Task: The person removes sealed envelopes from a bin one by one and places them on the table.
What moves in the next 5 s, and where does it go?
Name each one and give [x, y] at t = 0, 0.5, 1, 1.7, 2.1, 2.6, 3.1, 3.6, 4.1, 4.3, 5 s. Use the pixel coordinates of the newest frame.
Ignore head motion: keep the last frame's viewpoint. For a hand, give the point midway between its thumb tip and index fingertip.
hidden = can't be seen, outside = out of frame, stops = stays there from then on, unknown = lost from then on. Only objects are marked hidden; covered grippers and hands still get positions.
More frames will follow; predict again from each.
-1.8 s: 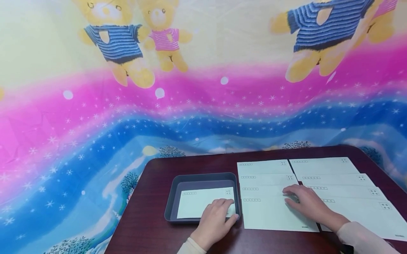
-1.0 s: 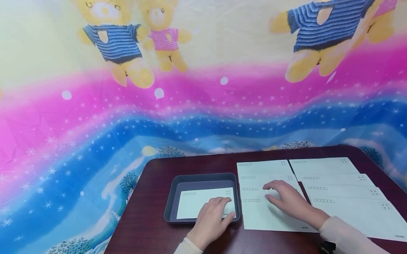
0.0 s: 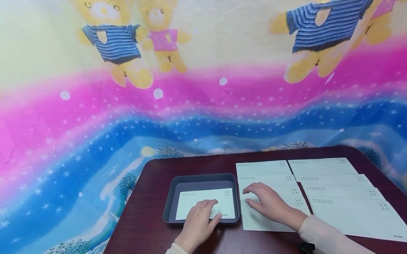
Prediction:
pale green envelope: [205, 204] [205, 204] [205, 204] [205, 204] [205, 204] [205, 204] [206, 204] [206, 202] [206, 202] [206, 201] [207, 193]
left hand: [221, 209] [216, 208] [209, 207] [202, 204] [201, 203] [201, 203] [201, 204] [200, 203] [201, 201] [200, 199] [200, 197]
right hand: [246, 197] [240, 198] [229, 202] [221, 201] [221, 199] [219, 201] [219, 203] [219, 196] [219, 190] [218, 188] [219, 183]

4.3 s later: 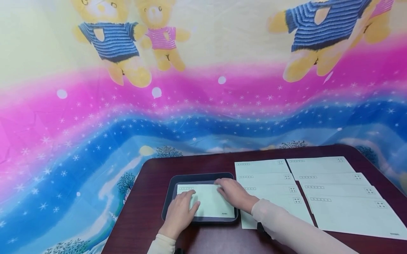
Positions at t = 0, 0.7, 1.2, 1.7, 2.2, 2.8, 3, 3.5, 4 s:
pale green envelope: [205, 200] [206, 192] [206, 188] [210, 187] [214, 189] [222, 192] [226, 193] [232, 194] [240, 197]
left hand: [199, 198] [198, 196] [198, 194] [199, 193] [201, 194] [205, 196] [206, 197] [209, 198] [210, 199]
right hand: [217, 187] [217, 182] [219, 178] [223, 177] [228, 178] [236, 180] [240, 181] [248, 182] [255, 183]

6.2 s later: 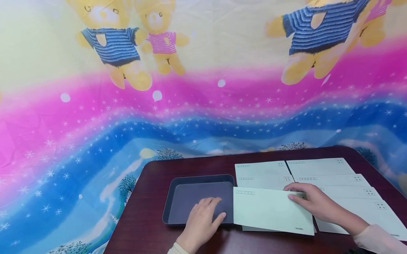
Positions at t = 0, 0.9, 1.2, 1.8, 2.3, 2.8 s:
pale green envelope: [272, 210] [287, 221] [289, 223] [298, 225] [306, 227] hidden
left hand: [225, 208] [233, 211] [236, 212] [242, 216] [245, 217] unknown
right hand: [287, 195] [301, 206] [304, 208] [313, 209] [321, 211] unknown

